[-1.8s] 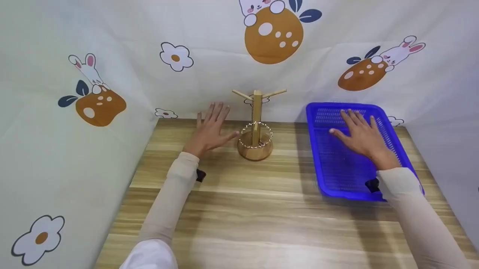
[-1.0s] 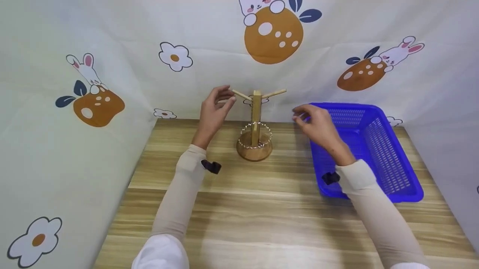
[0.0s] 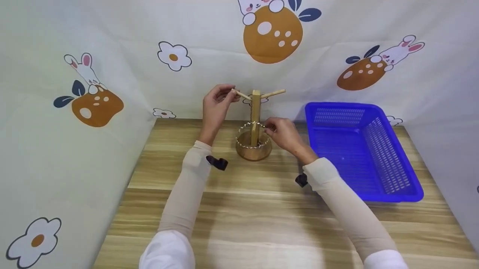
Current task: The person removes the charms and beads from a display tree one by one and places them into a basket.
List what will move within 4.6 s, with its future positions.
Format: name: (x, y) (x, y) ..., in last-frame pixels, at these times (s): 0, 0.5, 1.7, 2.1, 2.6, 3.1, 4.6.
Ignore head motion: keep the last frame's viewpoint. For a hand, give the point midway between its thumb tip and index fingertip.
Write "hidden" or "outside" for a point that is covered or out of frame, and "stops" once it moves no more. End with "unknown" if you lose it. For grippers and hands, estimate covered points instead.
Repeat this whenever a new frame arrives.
white pearl bead loop: (254, 135) (255, 135) (254, 134) (254, 134) (257, 133) (272, 124) (323, 104)
right hand: (262, 131) (262, 129) (260, 125) (261, 123) (265, 119) (282, 112) (340, 87)

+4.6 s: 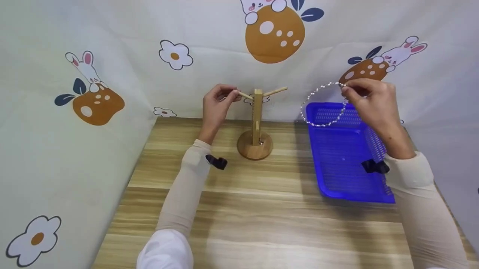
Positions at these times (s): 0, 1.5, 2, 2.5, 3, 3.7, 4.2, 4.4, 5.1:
white pearl bead loop: (324, 105) (342, 121) (334, 133) (336, 134) (341, 139) (342, 143) stops
right hand: (342, 88) (355, 110) (345, 125) (347, 127) (354, 131) (361, 138) (361, 139) (357, 133) (322, 111)

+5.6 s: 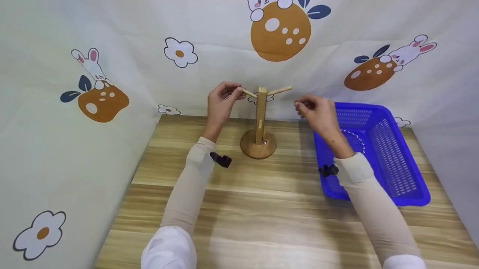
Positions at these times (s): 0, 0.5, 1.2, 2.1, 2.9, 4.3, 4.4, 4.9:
thin chain necklace with ring pendant: (265, 129) (265, 129) (265, 128) (266, 126) (269, 123) (296, 117) (297, 116) (312, 107)
right hand: (293, 105) (269, 105) (263, 103) (264, 100) (273, 94) (302, 80) (304, 78) (324, 67)

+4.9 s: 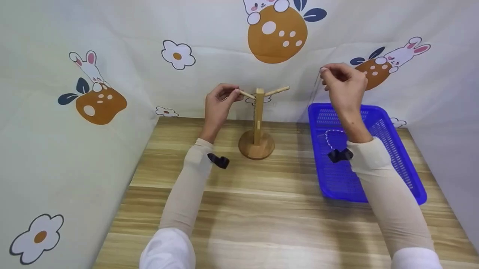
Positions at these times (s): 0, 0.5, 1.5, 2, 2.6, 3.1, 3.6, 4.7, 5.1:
thin chain necklace with ring pendant: (308, 108) (319, 106) (344, 103) (356, 103) (355, 111) (348, 122) (345, 127) (342, 134) (340, 137)
right hand: (320, 69) (336, 63) (366, 62) (375, 64) (376, 76) (366, 90) (362, 100) (353, 115) (346, 122)

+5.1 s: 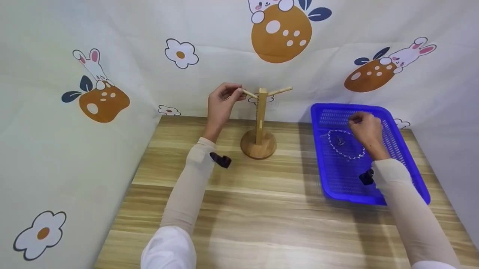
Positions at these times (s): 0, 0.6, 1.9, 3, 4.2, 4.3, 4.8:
wooden jewelry display tree: (260, 124) (260, 124) (260, 124) (261, 124) (266, 131) stops
left hand: (239, 90) (239, 90) (239, 90) (239, 89) (263, 85) (265, 85) (269, 86)
right hand: (349, 123) (342, 132) (314, 110) (288, 91) (275, 119) (273, 120) (269, 121)

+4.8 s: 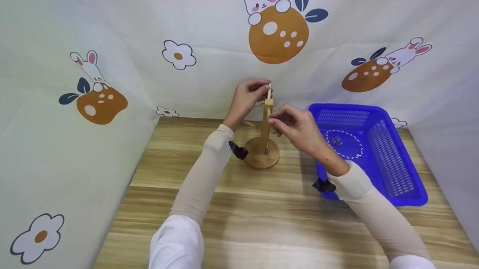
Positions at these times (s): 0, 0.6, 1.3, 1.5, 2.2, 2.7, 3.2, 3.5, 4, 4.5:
small silver charm bracelet: (268, 145) (268, 145) (268, 145) (268, 145) (268, 144) (267, 144) (270, 143) (272, 142) (285, 139) (293, 137)
left hand: (267, 87) (250, 100) (244, 121) stops
right hand: (267, 122) (272, 130) (270, 138) (269, 138) (266, 135) (267, 133) (272, 132) (278, 131) (290, 125) (298, 118)

